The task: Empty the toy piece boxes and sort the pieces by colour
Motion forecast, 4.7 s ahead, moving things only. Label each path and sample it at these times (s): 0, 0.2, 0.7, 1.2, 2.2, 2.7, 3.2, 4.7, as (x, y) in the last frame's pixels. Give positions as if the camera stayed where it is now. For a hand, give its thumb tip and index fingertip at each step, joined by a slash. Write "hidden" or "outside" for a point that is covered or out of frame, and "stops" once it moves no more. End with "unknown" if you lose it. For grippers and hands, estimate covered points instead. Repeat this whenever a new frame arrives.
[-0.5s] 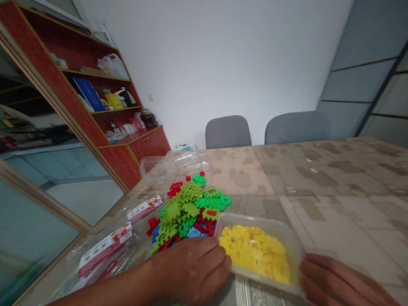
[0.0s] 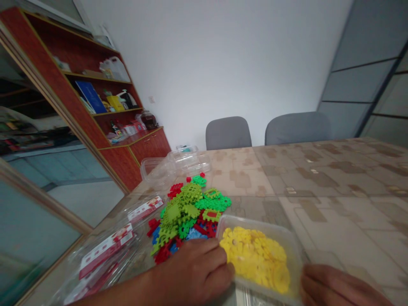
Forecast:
left hand: (229, 274)/(228, 275) (230, 286)/(233, 282) (223, 241)/(223, 219) (233, 244)/(226, 233) (237, 250)/(230, 240) (236, 255)/(234, 242) (236, 257)/(240, 255) (237, 259)/(239, 260)

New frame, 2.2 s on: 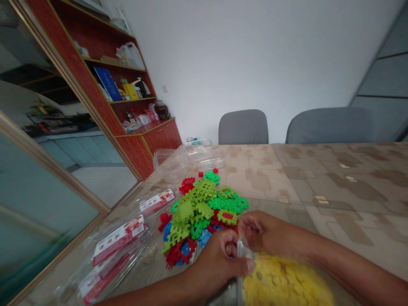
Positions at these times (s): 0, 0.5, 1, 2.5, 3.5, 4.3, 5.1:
clear plastic box of yellow toy pieces: (284, 281) (286, 282) (290, 285) (296, 293) (299, 294) (304, 301) (304, 302)
left hand: (264, 271)/(251, 252) (266, 281)/(258, 257) (263, 279)/(263, 272) (266, 283)/(262, 277) (255, 267)/(262, 266) (260, 263)/(252, 271) (269, 301)/(256, 267)
right hand: (247, 246)/(249, 244) (237, 250)/(244, 247) (241, 238)/(245, 238) (258, 259)/(264, 264) (261, 260)/(269, 264) (268, 262)/(272, 265) (266, 264)/(277, 270)

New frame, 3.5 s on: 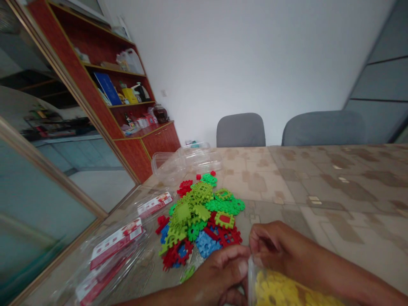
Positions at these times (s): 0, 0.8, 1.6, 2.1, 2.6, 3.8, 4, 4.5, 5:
clear plastic box of yellow toy pieces: (290, 291) (295, 297) (295, 299) (293, 298) (293, 297) (289, 300) (290, 303) (285, 295) (294, 282)
left hand: (248, 266)/(256, 266) (252, 262)/(247, 270) (260, 298)/(250, 267) outside/(243, 272) (258, 293)/(240, 264) (280, 272)/(275, 263) (282, 275)/(282, 265) (273, 267)/(273, 259) outside
right hand: (254, 259)/(262, 263) (262, 261)/(265, 265) (259, 264)/(270, 269) (268, 271)/(268, 260) (274, 274)/(275, 267) outside/(312, 279) outside/(341, 292) (316, 282)/(312, 269) (292, 232)/(295, 241)

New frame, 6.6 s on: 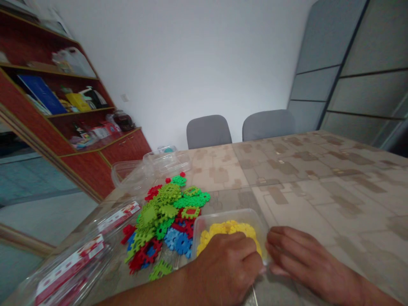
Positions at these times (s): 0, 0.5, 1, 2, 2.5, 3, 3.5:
clear plastic box of yellow toy pieces: (231, 240) (231, 239) (230, 237) (224, 241) (221, 242) (231, 247) (233, 245)
left hand: (264, 267)/(252, 274) (259, 263)/(257, 265) (262, 261)/(265, 254) (263, 265)/(264, 251) (262, 271)/(268, 253) (240, 266)/(249, 253) (200, 268)/(211, 234)
right hand: (277, 271)/(269, 257) (274, 256)/(268, 252) (287, 257)/(270, 243) (274, 249)/(257, 236) (264, 242)/(252, 226) (265, 258)/(260, 248) (249, 225)/(249, 232)

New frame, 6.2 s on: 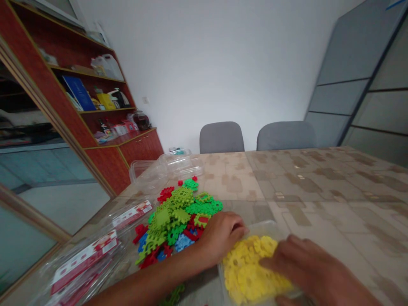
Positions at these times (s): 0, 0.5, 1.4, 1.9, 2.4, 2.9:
clear plastic box of yellow toy pieces: (258, 266) (261, 263) (264, 266) (265, 271) stops
left hand: (244, 230)/(245, 237) (243, 228)/(245, 233) (248, 232)/(256, 229) (258, 239)/(261, 232) (256, 236)/(263, 234) (260, 234)/(262, 237)
right hand: (276, 259)/(265, 246) (272, 219)/(270, 230) (277, 223)/(277, 230) (281, 235)/(283, 234) (275, 236)/(274, 234) (275, 236)/(280, 237)

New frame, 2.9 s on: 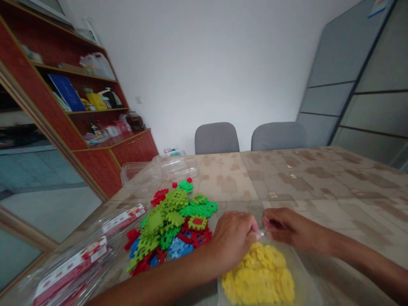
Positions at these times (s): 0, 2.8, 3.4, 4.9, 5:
clear plastic box of yellow toy pieces: (261, 274) (260, 279) (262, 269) (243, 242) (240, 236)
left hand: (255, 235)/(257, 237) (280, 257)/(272, 244) (288, 271)/(281, 248) (269, 271)/(269, 262) (268, 268)/(271, 253)

